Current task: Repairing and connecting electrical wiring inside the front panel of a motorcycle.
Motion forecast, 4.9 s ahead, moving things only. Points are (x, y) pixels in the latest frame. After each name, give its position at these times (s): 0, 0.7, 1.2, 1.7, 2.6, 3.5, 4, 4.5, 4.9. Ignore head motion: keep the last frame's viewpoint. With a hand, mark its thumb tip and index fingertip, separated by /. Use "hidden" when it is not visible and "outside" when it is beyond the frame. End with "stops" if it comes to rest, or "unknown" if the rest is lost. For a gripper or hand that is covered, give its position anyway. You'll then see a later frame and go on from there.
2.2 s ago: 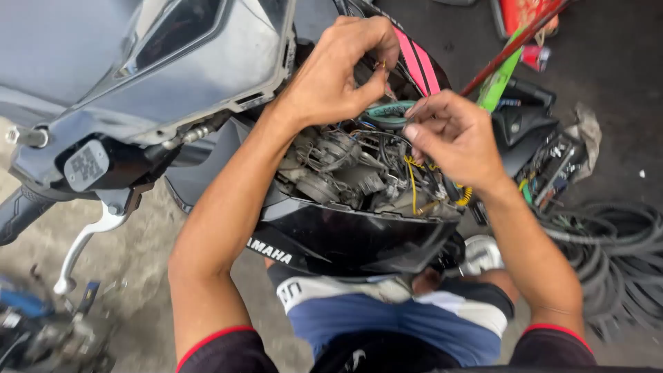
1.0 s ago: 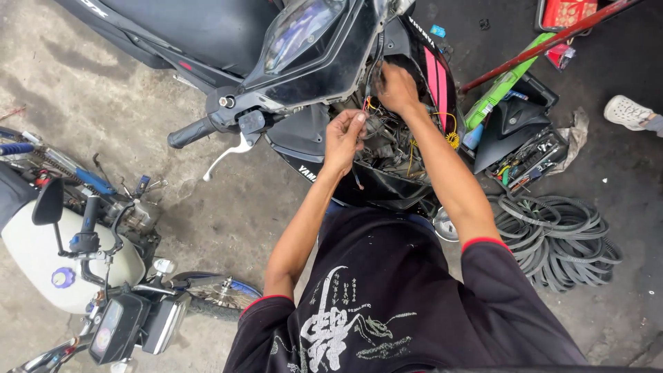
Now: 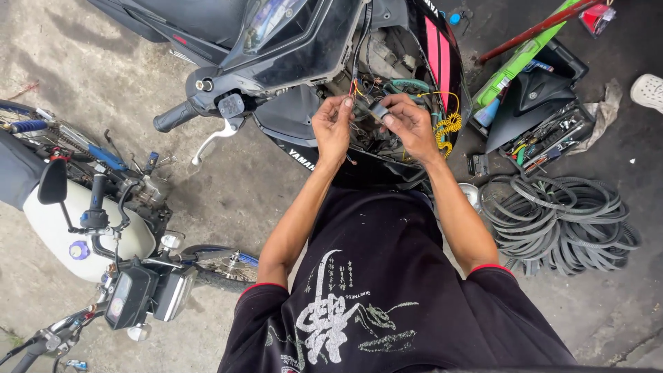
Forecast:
roll of black electrical tape: (379, 111) (376, 114) (369, 116) (378, 115) (377, 114) (378, 103) (368, 108) (341, 101) (341, 101)
black cable with colored wire ends: (353, 91) (357, 88) (362, 87) (362, 87) (362, 87) (367, 88) (354, 88) stops
left hand: (349, 99)/(351, 96) (365, 117)/(363, 97) (384, 127)/(372, 94) (383, 126)/(371, 103) (384, 127)/(369, 103) (369, 109)/(370, 108) (357, 104)/(353, 92) (344, 106)/(339, 94) (345, 108)/(345, 93)
right hand: (385, 117)/(381, 119) (391, 116)/(387, 112) (377, 124)/(378, 112) (385, 126)/(381, 117) (387, 123)/(380, 117) (376, 116)/(371, 104) (375, 107)/(376, 103) (358, 96)/(358, 93) (356, 95)/(356, 92)

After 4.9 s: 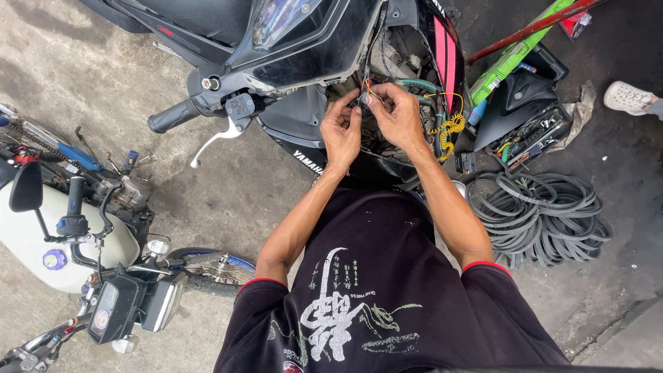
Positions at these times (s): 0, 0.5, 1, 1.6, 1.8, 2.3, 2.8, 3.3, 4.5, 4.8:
roll of black electrical tape: (351, 102) (346, 103) (342, 104) (370, 103) (370, 109) (377, 107) (373, 112) (360, 108) (371, 114) (367, 115)
left hand: (355, 109)/(356, 94) (368, 95)/(366, 95) (356, 107)/(356, 113) (360, 106)/(361, 108) (360, 107)/(361, 109) (362, 110)/(361, 110) (360, 111)/(360, 102) (356, 113)/(351, 100) (370, 98)/(368, 99) (366, 100)/(368, 99)
right hand: (368, 96)/(368, 93) (371, 102)/(369, 96) (360, 95)/(356, 88) (372, 103)/(374, 88) (369, 100)/(367, 93) (389, 90)/(360, 84) (372, 97)/(373, 91) (359, 102)/(360, 93) (371, 115)/(373, 109) (369, 111)/(366, 106)

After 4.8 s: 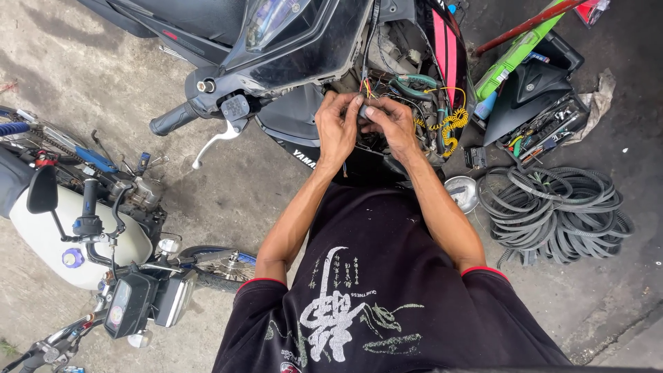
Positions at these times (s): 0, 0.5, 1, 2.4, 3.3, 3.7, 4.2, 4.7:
roll of black electrical tape: (364, 113) (356, 107) (363, 111) (354, 108) (332, 89) (349, 100) (374, 92) (372, 91)
black cable with colored wire ends: (366, 88) (363, 88) (365, 90) (357, 85) (349, 84) (361, 80) stops
left hand: (361, 98)/(363, 97) (350, 114)/(314, 93) (355, 109)/(355, 99) (340, 96)/(349, 102) (344, 98)/(343, 105) (353, 111)/(349, 113) (356, 105)/(357, 106) (356, 105)/(358, 105)
right hand: (366, 109)/(363, 103) (370, 111)/(355, 72) (364, 109)/(367, 106) (365, 99)/(356, 94) (348, 91)/(349, 86) (362, 84)/(355, 68) (365, 97)/(375, 80) (359, 94)/(369, 86)

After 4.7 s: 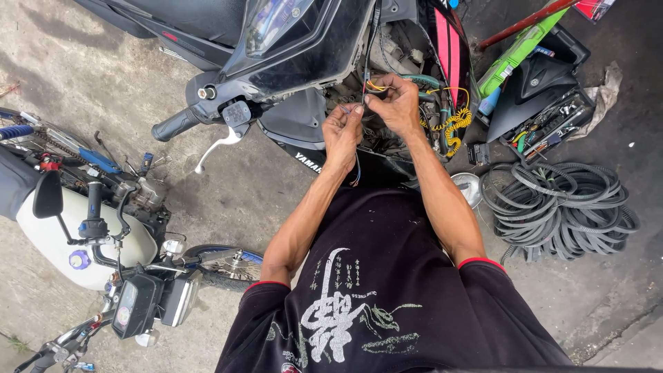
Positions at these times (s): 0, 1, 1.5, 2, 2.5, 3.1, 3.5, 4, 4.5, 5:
roll of black electrical tape: (377, 92) (354, 112) hidden hidden hidden hidden hidden hidden hidden hidden
black cable with colored wire ends: (367, 87) (376, 89) (389, 86) (392, 82) (373, 78) (375, 87) (381, 88) (387, 88) stops
left hand: (361, 107)/(363, 107) (368, 106)/(371, 105) (386, 95)/(385, 82) (386, 88)/(391, 90) (376, 82)/(374, 85) (366, 91)/(373, 93) (373, 98)/(378, 94) (393, 114)/(382, 95) (388, 114)/(378, 93) (389, 117)/(387, 111)
right hand: (363, 95)/(374, 87) (385, 96)/(398, 79) (388, 100)/(392, 95) (396, 97)/(397, 85) (357, 281)/(340, 282) (402, 120)/(396, 112) (375, 125)/(377, 127) (383, 127)/(388, 139) (393, 107)/(391, 103) (393, 111)/(393, 108)

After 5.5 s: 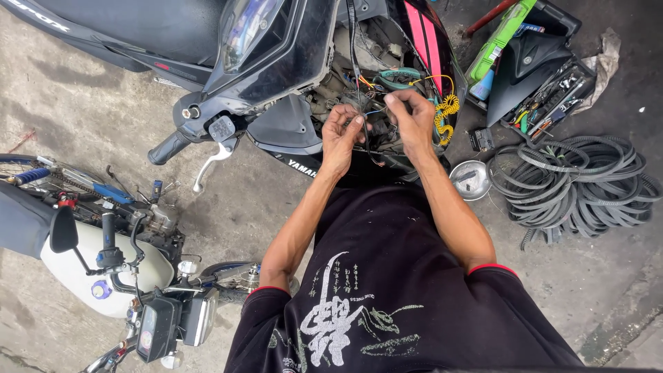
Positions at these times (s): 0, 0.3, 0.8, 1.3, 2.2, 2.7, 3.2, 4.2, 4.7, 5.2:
roll of black electrical tape: hidden hidden (382, 103) (387, 101) (376, 116) (389, 118) (395, 116) (398, 102) (398, 102) (385, 106)
black cable with colored wire ends: (360, 86) (360, 82) (359, 82) (366, 81) (361, 83) (372, 83) (383, 84) (382, 80) stops
left hand: (361, 116)/(356, 112) (359, 116)/(355, 113) (358, 118)/(351, 118) (356, 114)/(348, 111) (372, 114)/(373, 89) (362, 91)/(370, 83) (382, 87)/(377, 87) (374, 88)/(392, 73) (375, 89)/(380, 87) (383, 86)/(380, 90)
right hand: (386, 96)/(385, 98) (375, 87)/(377, 85) (379, 85)/(375, 86) (389, 80)/(383, 84) (363, 109)/(367, 101) (377, 113)/(376, 106) (383, 112)/(383, 107) (385, 94)/(388, 85) (382, 97)/(386, 88) (391, 82)/(386, 85)

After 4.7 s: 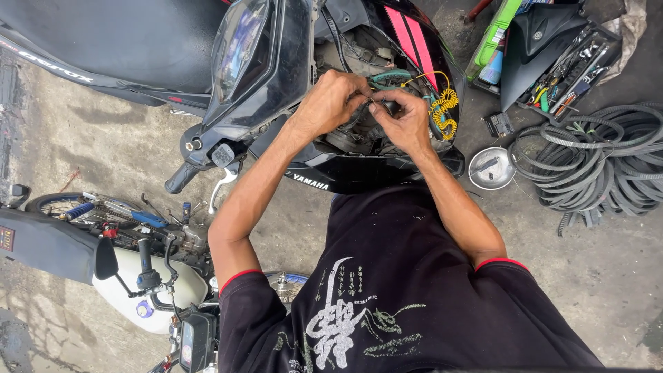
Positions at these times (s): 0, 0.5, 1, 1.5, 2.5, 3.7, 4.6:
roll of black electrical tape: (387, 108) (376, 114) (390, 107) (385, 110) (375, 115) (384, 108) (375, 114)
right hand: (371, 105)/(374, 95) (378, 90)/(374, 93) (372, 100)/(376, 90) (374, 98)/(372, 92) (374, 91)/(374, 103) (378, 96)/(375, 101) (373, 95)/(375, 104)

